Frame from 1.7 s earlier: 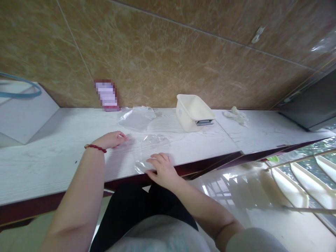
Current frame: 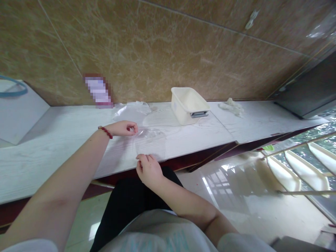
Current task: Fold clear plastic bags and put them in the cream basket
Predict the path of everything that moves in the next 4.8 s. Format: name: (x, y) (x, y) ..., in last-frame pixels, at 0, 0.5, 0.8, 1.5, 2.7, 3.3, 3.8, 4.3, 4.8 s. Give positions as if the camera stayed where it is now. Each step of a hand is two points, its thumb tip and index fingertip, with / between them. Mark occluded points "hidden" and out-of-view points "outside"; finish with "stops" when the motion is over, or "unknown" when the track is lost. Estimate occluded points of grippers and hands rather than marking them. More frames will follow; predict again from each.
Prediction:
left hand: (135, 134)/(136, 134) (144, 134)/(144, 134) (148, 132)/(147, 132) (149, 134)/(150, 127) (143, 141)/(149, 133) (145, 143)/(145, 131) (144, 168)/(153, 152) (143, 167)/(150, 158) (144, 156)/(148, 151)
right hand: (140, 163)/(137, 159) (142, 159)/(142, 153) (145, 158)/(147, 152) (144, 160)/(144, 160) (145, 165)/(146, 165) (161, 138)/(158, 131) (165, 161)/(161, 147) (166, 160)/(164, 157) (165, 148)/(164, 148)

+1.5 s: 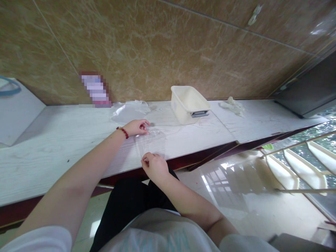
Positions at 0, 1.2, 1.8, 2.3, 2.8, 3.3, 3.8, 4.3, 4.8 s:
clear plastic bag: (151, 143) (152, 145) (152, 146) (152, 146) (152, 147) (152, 141) (153, 138) stops
left hand: (148, 134)/(150, 126) (143, 141)/(148, 133) (144, 143)/(145, 131) (143, 169)/(152, 153) (143, 168)/(149, 159) (143, 157)/(147, 151) (144, 137)/(144, 137) (144, 131)/(144, 128) (144, 133)/(144, 134)
right hand: (144, 161)/(143, 160) (144, 166)/(145, 166) (160, 139)/(158, 131) (165, 162)/(161, 147) (166, 161)/(164, 157) (164, 148)/(164, 148) (163, 138)/(163, 141) (160, 132)/(163, 137) (160, 133)/(164, 135)

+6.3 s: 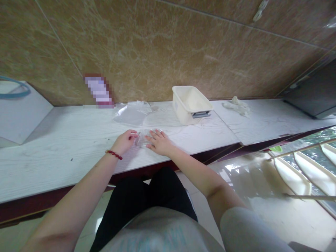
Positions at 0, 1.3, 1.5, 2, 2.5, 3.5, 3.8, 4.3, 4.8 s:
clear plastic bag: (144, 139) (157, 137) (157, 137) (152, 133) (155, 131) (154, 147) (152, 153) (150, 149) (157, 157)
left hand: (134, 137)/(137, 133) (155, 146)/(155, 136) (154, 140)/(157, 134) (150, 132)/(156, 133) (151, 142)/(145, 130) (151, 145)/(147, 144) (153, 148)/(151, 145) (151, 147)/(151, 145) (158, 153)/(151, 137)
right hand: (147, 146)/(146, 136) (162, 141)/(161, 140) (162, 138)/(160, 138) (162, 136)/(163, 133) (162, 139)/(165, 136) (163, 140)/(159, 141) (156, 147)/(156, 147) (154, 151)/(160, 149) (161, 144)/(160, 151)

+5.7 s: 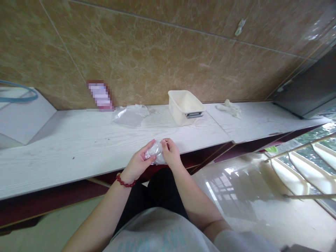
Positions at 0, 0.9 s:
clear plastic bag: (156, 153) (170, 138)
left hand: (157, 156)/(155, 140) (155, 142)/(156, 134)
right hand: (162, 141)/(160, 144) (178, 130)/(177, 134)

